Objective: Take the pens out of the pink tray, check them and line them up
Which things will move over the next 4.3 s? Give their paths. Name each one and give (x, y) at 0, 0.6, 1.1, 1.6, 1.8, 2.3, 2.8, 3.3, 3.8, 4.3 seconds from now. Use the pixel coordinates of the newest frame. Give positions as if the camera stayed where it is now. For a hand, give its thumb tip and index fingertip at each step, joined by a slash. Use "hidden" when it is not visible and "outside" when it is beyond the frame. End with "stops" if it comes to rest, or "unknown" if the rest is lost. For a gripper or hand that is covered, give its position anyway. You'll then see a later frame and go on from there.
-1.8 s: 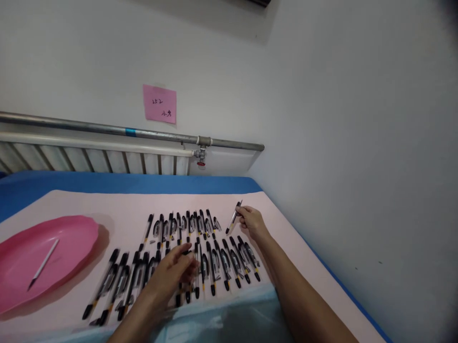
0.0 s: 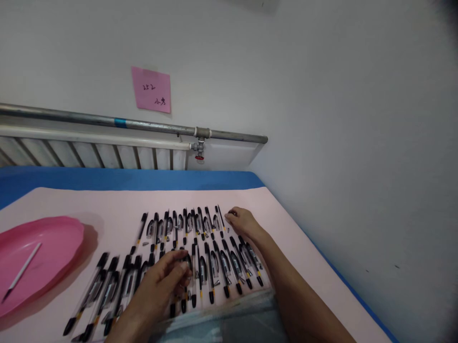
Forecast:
left hand: (190, 259)/(189, 252) (190, 260)/(189, 253) (190, 260)/(189, 254) (210, 293)/(219, 293) outside outside outside unknown
right hand: (227, 215)/(226, 217) (230, 215)/(226, 216) (229, 212)/(226, 211) (267, 249)/(261, 243) (305, 298)/(296, 286) outside outside outside outside outside

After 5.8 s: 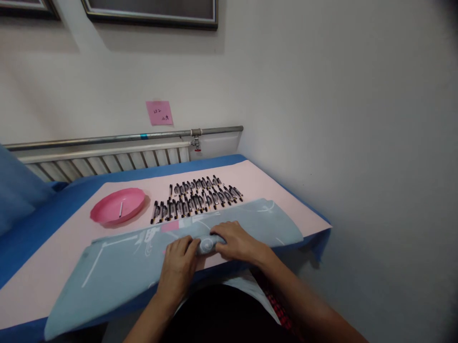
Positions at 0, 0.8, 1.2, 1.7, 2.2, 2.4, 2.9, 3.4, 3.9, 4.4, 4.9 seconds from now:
left hand: (194, 251)/(200, 239) (185, 263)/(196, 252) (91, 290)/(114, 265) (70, 300)/(102, 267) unknown
right hand: (217, 242)/(210, 234) (217, 256)/(209, 254) (219, 255)/(210, 253) (220, 254)/(209, 253) (221, 255)/(210, 254) (221, 255)/(209, 254) (220, 257)/(210, 254) (238, 224)/(234, 222) (254, 212)/(253, 207) stops

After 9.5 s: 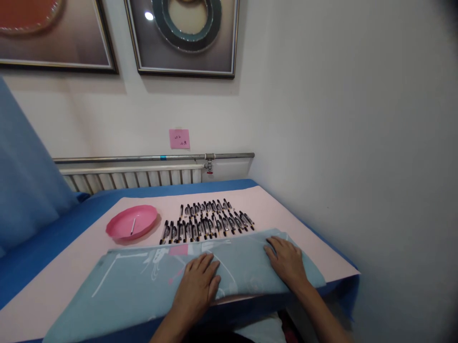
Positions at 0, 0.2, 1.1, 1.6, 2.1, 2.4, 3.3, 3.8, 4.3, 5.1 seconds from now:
clear pen barrel with black ends: (181, 212) (181, 212) (181, 212) (181, 212) (181, 212) (181, 212) (181, 212) (183, 208) (191, 195) (219, 201)
left hand: (217, 277)/(220, 262) (216, 277)/(220, 262) (215, 256)/(217, 250) (21, 111)/(57, 105) (224, 228)/(229, 231) (219, 221)/(223, 225) (179, 200)/(179, 201) (181, 208)/(179, 212) (191, 199)/(190, 202) (181, 209)/(180, 213)

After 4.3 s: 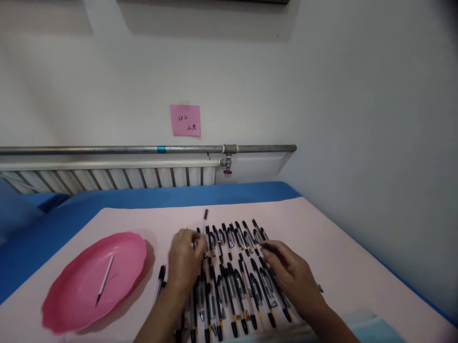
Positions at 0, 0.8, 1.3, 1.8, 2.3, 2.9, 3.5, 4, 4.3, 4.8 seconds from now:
clear pen barrel with black ends: (203, 230) (265, 262) (263, 263) (259, 262) (180, 240) (185, 242) stops
left hand: (203, 238)/(201, 243) (186, 246)/(183, 251) (186, 242)/(184, 247) (255, 286)/(253, 280) (179, 243)/(179, 246) (184, 244)/(183, 247) (181, 247)/(181, 248) (185, 299)/(185, 301) (186, 309)/(187, 312) (181, 327)/(185, 326)
right hand: (266, 250)/(259, 245) (262, 247)/(257, 257) (257, 250)/(253, 260) (256, 249)/(250, 256) (256, 254)/(250, 252) (253, 257)/(250, 255) (288, 244)/(283, 239) (329, 274)/(317, 265) (347, 294)/(331, 283) (376, 337)/(350, 313)

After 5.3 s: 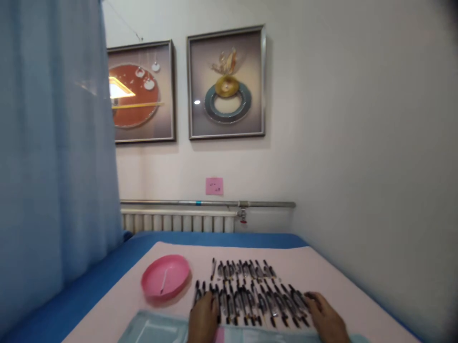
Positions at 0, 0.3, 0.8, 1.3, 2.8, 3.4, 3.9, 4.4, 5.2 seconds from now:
left hand: (214, 297)/(216, 302) (214, 305)/(217, 312) (211, 304)/(213, 307) (212, 306)/(214, 310) (204, 305)/(189, 276) (203, 309)/(192, 277) (203, 309)/(193, 278) (203, 309)/(195, 280) (199, 308)/(201, 309)
right hand: (306, 295)/(304, 295) (315, 302)/(311, 305) (304, 300)/(305, 302) (308, 301)/(304, 301) (308, 314)/(313, 285) (306, 317)/(306, 284) (309, 317)/(306, 284) (309, 317)/(309, 286) (298, 324)/(299, 327)

